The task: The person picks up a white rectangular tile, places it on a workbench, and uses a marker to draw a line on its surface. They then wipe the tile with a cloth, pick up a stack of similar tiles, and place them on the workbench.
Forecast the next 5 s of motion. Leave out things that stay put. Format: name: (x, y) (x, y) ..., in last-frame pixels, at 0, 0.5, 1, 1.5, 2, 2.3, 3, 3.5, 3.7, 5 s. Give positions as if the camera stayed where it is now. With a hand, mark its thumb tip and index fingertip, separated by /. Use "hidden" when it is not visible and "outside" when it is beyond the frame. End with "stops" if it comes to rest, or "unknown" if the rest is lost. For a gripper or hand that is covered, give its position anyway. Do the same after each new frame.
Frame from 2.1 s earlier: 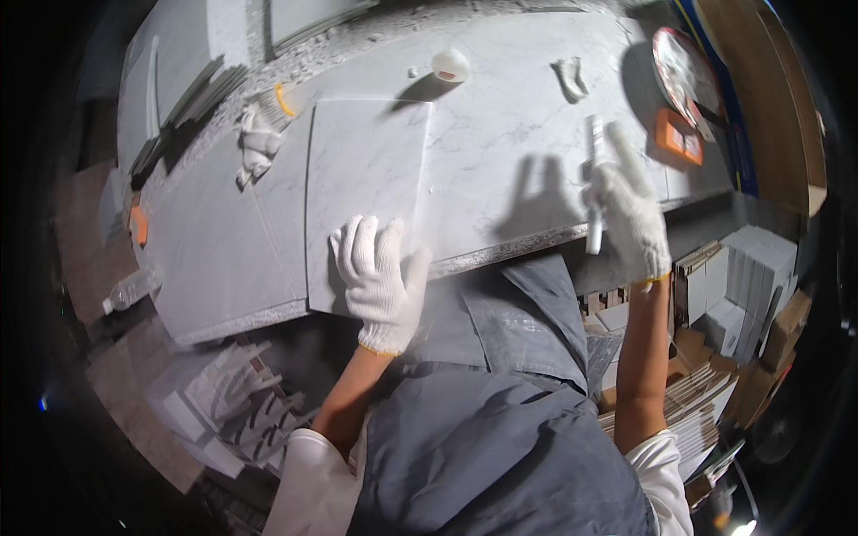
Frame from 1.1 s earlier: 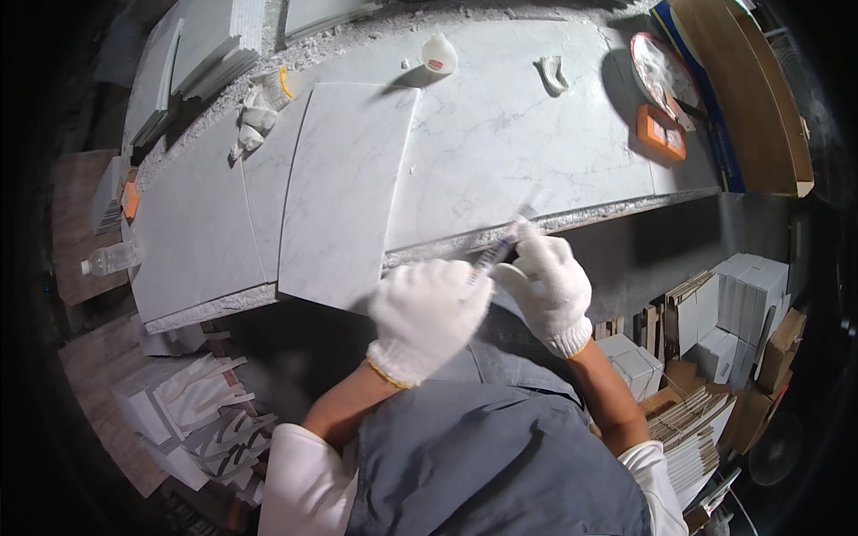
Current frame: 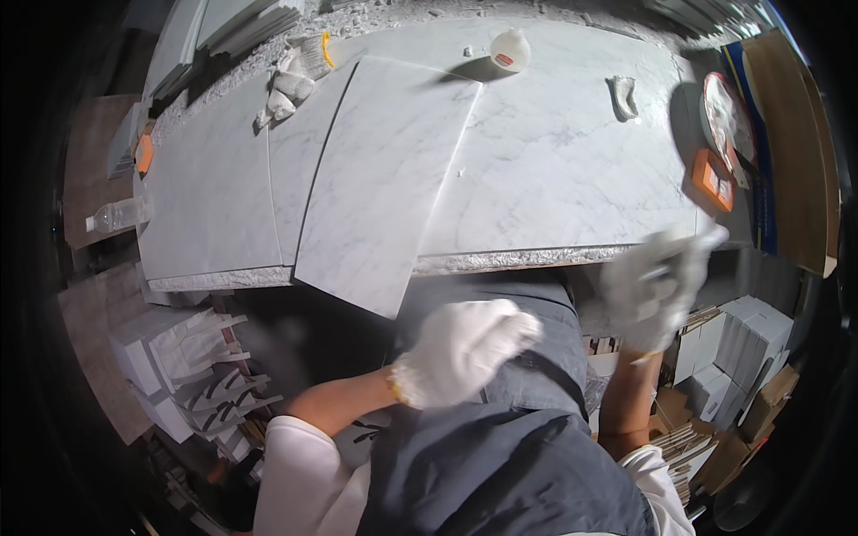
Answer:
silver paint marker: (677, 261) (561, 180) (527, 162) (524, 159) (526, 164) (540, 174) (523, 156) (528, 168) (566, 184) (610, 227)
left hand: (524, 326)/(515, 334) (435, 251)/(413, 229) (433, 252)/(414, 227) (432, 253)/(414, 228) (431, 252)/(413, 228) (433, 251)/(415, 229) (435, 256)/(416, 230) (435, 255)/(415, 228) (437, 252)/(415, 223) (462, 166)/(452, 141)
right hand: (657, 261)/(616, 279) (509, 183)/(517, 143) (473, 167)/(485, 133) (469, 163)/(483, 132) (472, 169)/(482, 137) (487, 176)/(496, 141) (469, 162)/(479, 129) (478, 172)/(488, 142) (515, 181)/(526, 149) (579, 208)/(588, 188)

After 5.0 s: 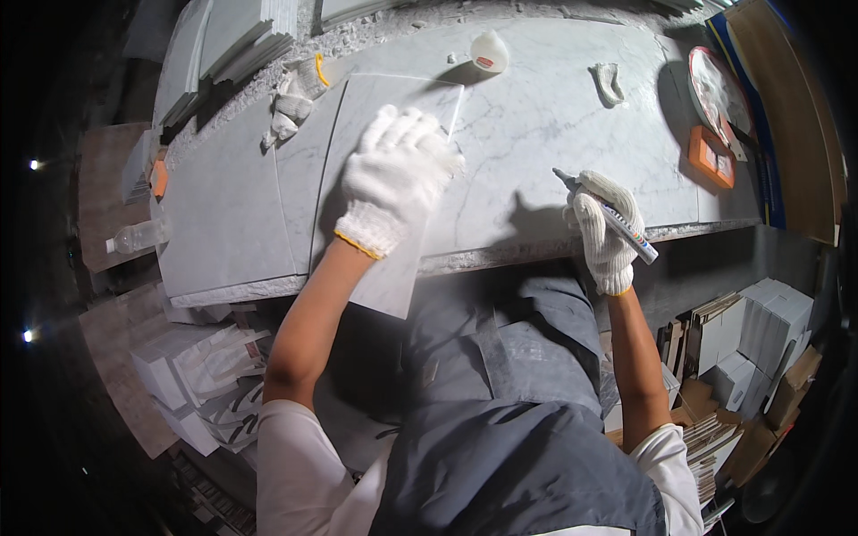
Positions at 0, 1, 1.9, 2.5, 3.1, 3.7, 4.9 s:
silver paint marker: (607, 214) (594, 325) (584, 310) (644, 289) (627, 271) (619, 255) (616, 253)
left hand: (456, 168)/(445, 146) (498, 306)/(493, 283) (515, 315)/(519, 302) (511, 306)/(508, 291) (453, 89)/(464, 89) (473, 102)/(482, 103) (460, 72)/(476, 79)
right hand: (575, 198)/(583, 178) (575, 315)/(556, 306) (559, 300)/(549, 290) (639, 263)/(612, 265) (614, 250)/(594, 246) (600, 238)/(578, 241) (593, 237)/(574, 239)

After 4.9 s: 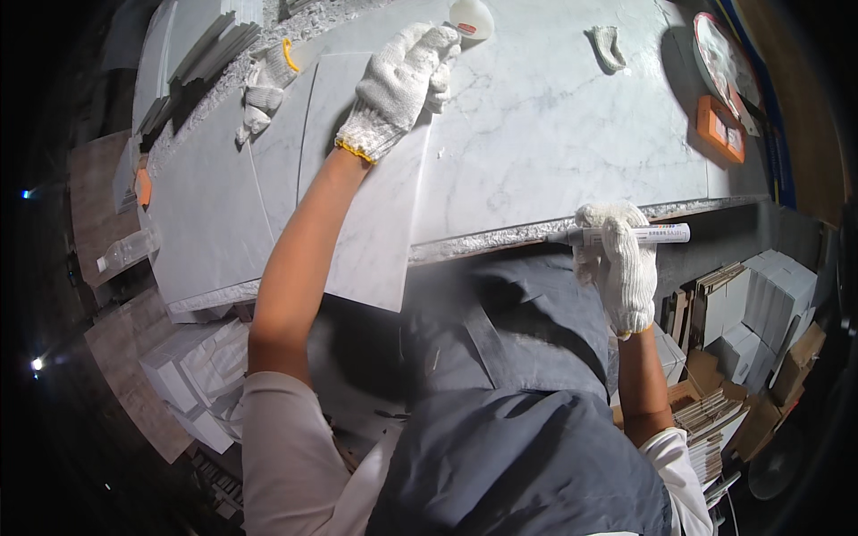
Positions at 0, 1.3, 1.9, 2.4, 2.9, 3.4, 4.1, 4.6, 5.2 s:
silver paint marker: (622, 234) (565, 253) (576, 239) (569, 67) stops
left hand: (438, 42)/(458, 48) (499, 281)/(496, 254) (514, 274)/(506, 240) (520, 296)/(505, 251) (558, 320)/(541, 316) (564, 311)/(545, 300) (491, 288)/(485, 267) (142, 242)/(125, 263) (127, 237)/(123, 271)
right hand: (596, 216)/(576, 217) (534, 251)/(522, 246) (548, 234)/(526, 239) (559, 94)/(595, 66) (605, 138)/(610, 119) (602, 140)/(602, 126) (615, 132)/(609, 119) (624, 155)/(621, 138) (477, 206)/(472, 186)

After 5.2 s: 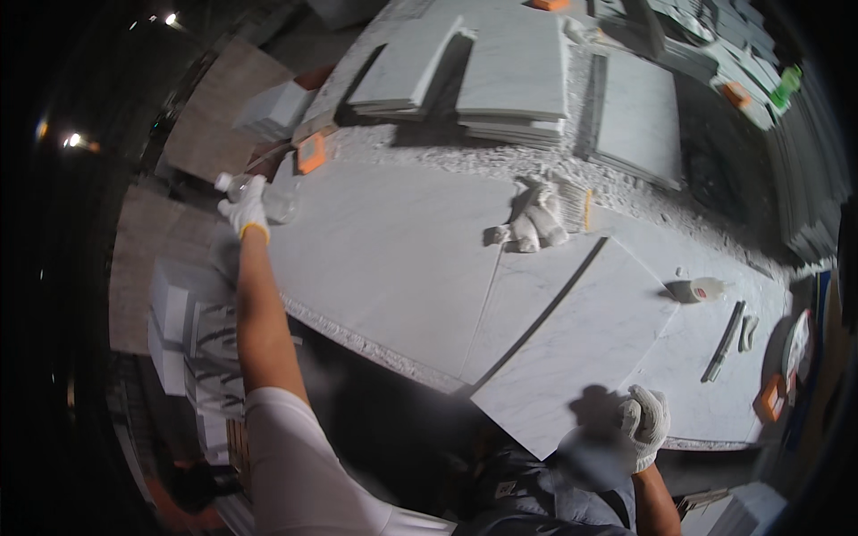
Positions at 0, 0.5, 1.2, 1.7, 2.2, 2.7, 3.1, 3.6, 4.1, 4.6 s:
clear plastic water bottle: (257, 197) (272, 204) (301, 216) (362, 202) (579, 315) (592, 304) (597, 302) (600, 308) (597, 305) (592, 301)
crumpled white glove rag with yellow cuff: (540, 214) (540, 214) (562, 232) (685, 473) (644, 469) (642, 470) (641, 470) (641, 470) (638, 461) (638, 458)
left hand: (261, 179)/(227, 199) (277, 185)/(243, 194) (314, 197)/(265, 210) (394, 198)/(338, 164) (567, 307)/(611, 283) (566, 313)/(618, 270) (570, 306)/(624, 269) (575, 310)/(622, 274) (573, 310)/(616, 261) (572, 311)/(606, 259)
right hand: (628, 406)/(632, 391) (626, 360)/(637, 333) (581, 245)/(595, 227) (706, 467)/(712, 451) (670, 458)/(675, 436) (665, 462)/(664, 442) (663, 462)/(662, 442) (661, 463)/(663, 442) (647, 471)/(663, 434) (647, 470)/(663, 435)

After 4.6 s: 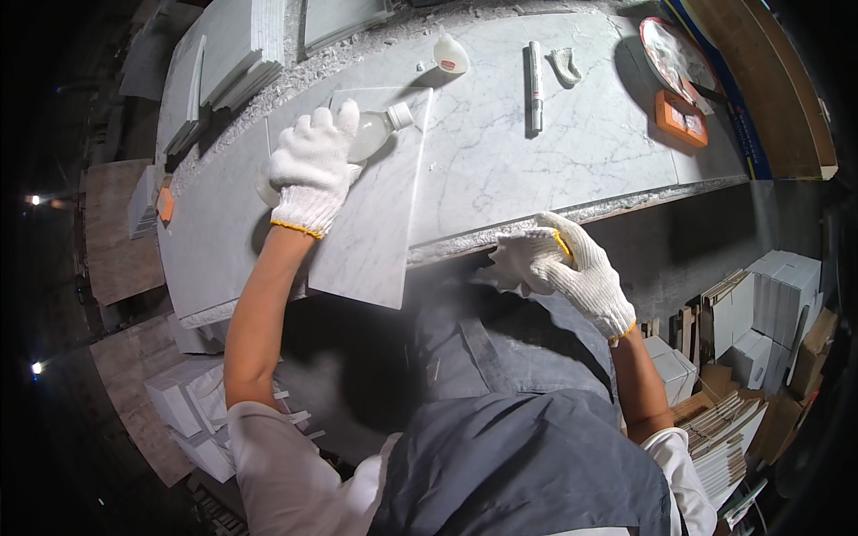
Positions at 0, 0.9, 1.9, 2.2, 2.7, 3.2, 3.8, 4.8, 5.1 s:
white rectangular marble tile: (367, 193) (367, 193) (367, 193) (367, 193) (367, 193) (367, 193) (367, 193) (384, 198) (406, 196)
clear plastic water bottle: (343, 147) (181, 257) stops
crumpled white glove rag with yellow cuff: (526, 260) (513, 160) (439, 113) (431, 109) (502, 228) (533, 304) (512, 198) (526, 298) (533, 295)
left hand: (351, 168)/(342, 110) (181, 233)/(164, 268) (325, 252)/(294, 243) (322, 252)/(295, 241) (326, 248)/(300, 237) (489, 226)/(477, 185) (467, 312)/(465, 301) (388, 290)/(398, 293) (440, 310)/(446, 303)
right hand: (537, 266)/(541, 222) (503, 164)/(510, 135) (425, 104)/(424, 95) (411, 114)/(417, 103) (489, 241)/(488, 221) (527, 301)/(522, 289) (511, 203)/(507, 172) (508, 292)/(510, 284) (510, 279)/(512, 269)

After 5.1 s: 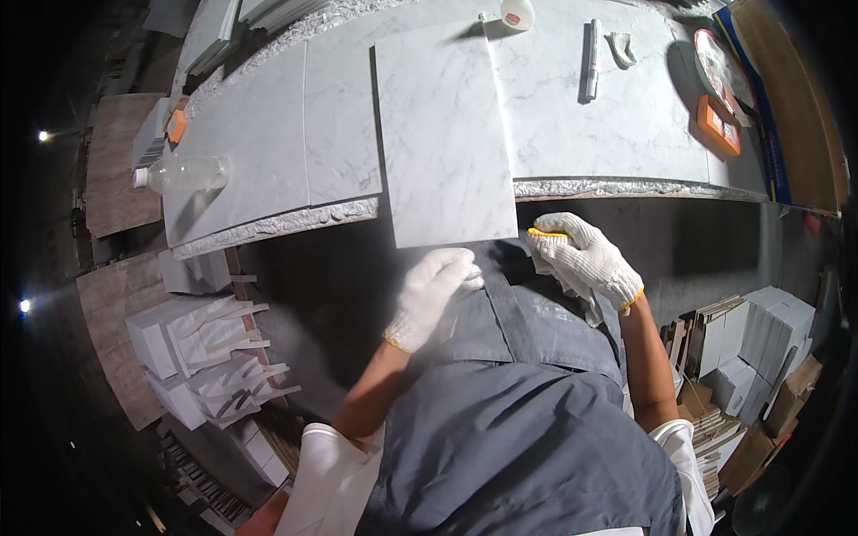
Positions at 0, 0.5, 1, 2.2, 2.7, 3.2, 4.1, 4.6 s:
white rectangular marble tile: (444, 137) (444, 137) (444, 139) (445, 134) (451, 176) (439, 160) (401, 149) (455, 185)
crumpled white glove rag with yellow cuff: (559, 261) (557, 273) (550, 274) (520, 283) (542, 292) (539, 283) (525, 295) (586, 158)
left hand: (458, 262)/(465, 257) (381, 242)/(403, 246) (393, 235)/(408, 229) (403, 215)/(418, 213) (429, 254)/(439, 255) (421, 224)/(416, 226) (382, 228)/(383, 232) (428, 241)/(431, 241)
right hand: (541, 238)/(540, 232) (533, 259)/(534, 257) (526, 258)/(526, 243) (501, 280)/(502, 269) (525, 276)/(523, 279) (516, 263)/(514, 268) (505, 275)/(508, 285) (576, 151)/(576, 127)

